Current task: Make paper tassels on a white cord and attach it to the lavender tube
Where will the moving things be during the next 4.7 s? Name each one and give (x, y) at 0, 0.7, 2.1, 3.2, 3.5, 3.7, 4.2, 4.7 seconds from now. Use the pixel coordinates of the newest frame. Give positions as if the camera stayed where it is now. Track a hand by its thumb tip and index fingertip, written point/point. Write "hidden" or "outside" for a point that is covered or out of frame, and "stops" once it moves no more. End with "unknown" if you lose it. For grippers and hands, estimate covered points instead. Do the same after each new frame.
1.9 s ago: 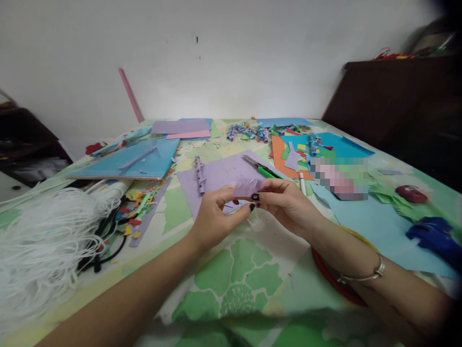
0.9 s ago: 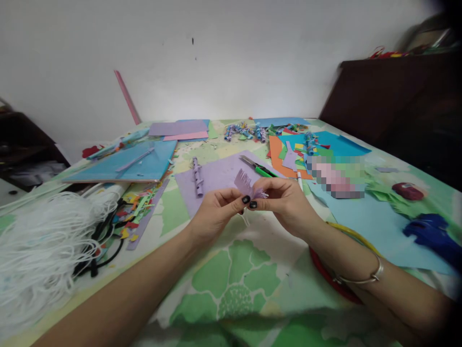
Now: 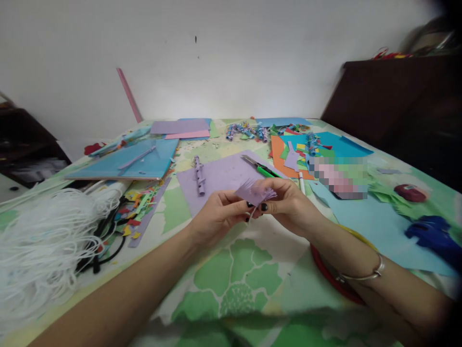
fringed lavender paper strip: (256, 193) (253, 208) (253, 192) (256, 192) (258, 193) (262, 201) (262, 199) (257, 197)
left hand: (255, 203)/(259, 206) (258, 210)/(254, 213) (246, 200)/(246, 200) (245, 201)/(249, 199) (245, 202)/(251, 201) (246, 202)/(250, 202) (243, 200)/(248, 200) (244, 205)/(252, 206)
right hand: (259, 209)/(260, 196) (250, 214)/(258, 201) (254, 198)/(252, 201) (254, 200)/(251, 199) (255, 202)/(252, 200) (252, 196)/(251, 197) (256, 188)/(252, 190) (252, 203)/(249, 201)

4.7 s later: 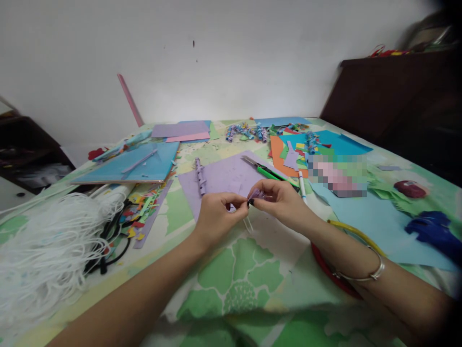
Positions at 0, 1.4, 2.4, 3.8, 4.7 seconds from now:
fringed lavender paper strip: (257, 197) (269, 219) (261, 221) (256, 213) (260, 215)
left hand: (245, 205)/(252, 206) (254, 215)/(254, 215) (249, 205)/(251, 206) (244, 204)/(248, 207) (250, 202)/(248, 206)
right hand: (252, 202)/(249, 201) (257, 209)/(256, 208) (257, 203)/(256, 200) (254, 195)/(258, 206) (252, 201)/(252, 200)

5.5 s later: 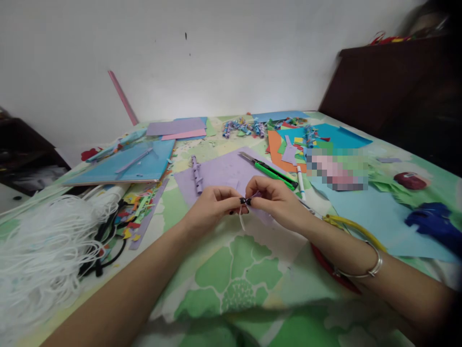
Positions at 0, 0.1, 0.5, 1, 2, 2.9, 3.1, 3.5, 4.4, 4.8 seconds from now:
fringed lavender paper strip: (261, 213) (262, 213) (261, 215) (261, 209) (251, 200) (232, 180) (232, 180) (233, 181) (265, 202) (266, 205)
left hand: (247, 201)/(246, 208) (248, 202)/(246, 207) (249, 207)/(245, 211) (247, 204)/(244, 206) (250, 206)/(250, 209) (247, 194)/(247, 196) (247, 193)/(246, 194) (248, 193)/(247, 194) (252, 199)/(252, 200) (247, 201)/(249, 203)
right hand: (252, 202)/(249, 202) (252, 203)/(248, 202) (251, 205)/(247, 204) (251, 199)/(245, 193) (248, 208)/(251, 200) (245, 189)/(247, 191) (245, 190)/(246, 189) (245, 190)/(247, 189) (247, 201)/(251, 196) (248, 202)/(251, 198)

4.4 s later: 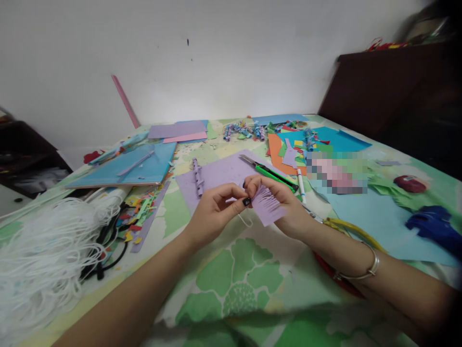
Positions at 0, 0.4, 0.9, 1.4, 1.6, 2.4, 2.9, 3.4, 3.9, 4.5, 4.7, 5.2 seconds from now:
fringed lavender paper strip: (266, 205) (267, 208) (270, 209) (259, 197) (254, 194) (257, 201) (256, 199) (255, 198) (253, 194) (258, 194) (261, 196) (240, 190)
left hand: (253, 203)/(253, 203) (249, 204)/(250, 206) (250, 203)/(248, 203) (244, 198)/(243, 202) (243, 199)/(242, 202) (240, 200)/(243, 210) (241, 202)/(247, 199) (240, 201)/(243, 203) (239, 200)/(244, 203) (244, 196)/(244, 194) (247, 198)/(246, 199) (251, 202)/(249, 200)
right hand: (248, 204)/(253, 199) (250, 205)/(252, 201) (250, 202)/(251, 199) (261, 181)/(251, 189) (247, 195)/(249, 195) (243, 197)/(250, 202) (245, 193)/(250, 199) (244, 198)/(249, 200) (247, 201)/(248, 202) (260, 190)/(255, 187) (250, 201)/(250, 194) (248, 199)/(248, 196)

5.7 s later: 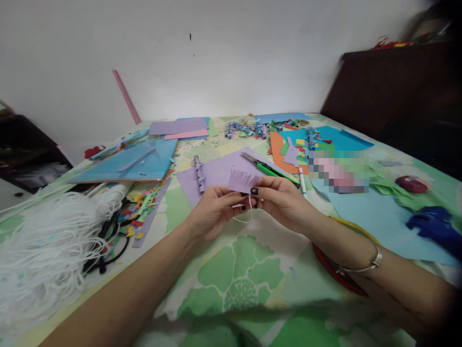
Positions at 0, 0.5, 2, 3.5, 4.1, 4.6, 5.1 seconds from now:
fringed lavender paper strip: (243, 181) (246, 185) (274, 217) (264, 194) (253, 192) (250, 194) (250, 185)
short white cord: (249, 213) (247, 213) (244, 229) (241, 222) (242, 225) (245, 222) (244, 220)
left hand: (250, 197)/(252, 195) (250, 199)/(252, 194) (260, 212)/(256, 215) (254, 195)/(253, 202) (255, 201)/(253, 204) (252, 203)/(253, 203) (254, 196)/(251, 194)
right hand: (252, 192)/(254, 193) (253, 193)/(254, 196) (261, 212)/(258, 202) (251, 201)/(252, 190) (252, 202)/(252, 199) (254, 203)/(253, 201) (254, 192)/(252, 187)

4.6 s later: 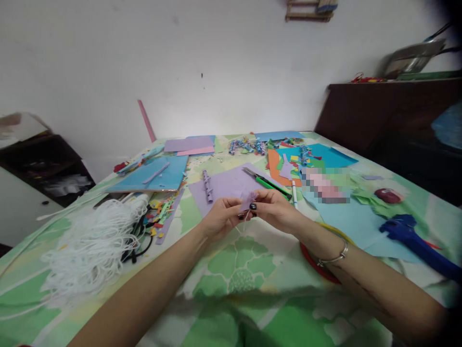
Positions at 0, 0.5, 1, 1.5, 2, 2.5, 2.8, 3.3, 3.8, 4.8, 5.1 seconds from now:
fringed lavender paper strip: (248, 201) (248, 195) (240, 195) (244, 196) (249, 202) (261, 216) (263, 216) (258, 217) (256, 194) (256, 201) (254, 200)
short white cord: (244, 222) (244, 221) (245, 220) (246, 216) (246, 225) (249, 236) (249, 235) (248, 236) (247, 228) stops
left hand: (250, 208)/(251, 208) (251, 203)/(250, 202) (250, 201)/(251, 200) (253, 205)/(253, 206) (257, 213)/(254, 217) (259, 228)/(257, 225) (261, 227)/(257, 229) (260, 224)/(256, 228) (252, 204)/(249, 200) (252, 208)/(255, 207) (248, 206)/(251, 207)
right hand: (250, 207)/(250, 206) (251, 200)/(250, 196) (250, 200)/(251, 197) (253, 205)/(253, 199) (255, 216)/(239, 195) (263, 231)/(256, 220) (262, 230)/(258, 220) (259, 227)/(259, 223) (255, 205)/(257, 202) (253, 207)/(254, 203) (251, 205)/(253, 203)

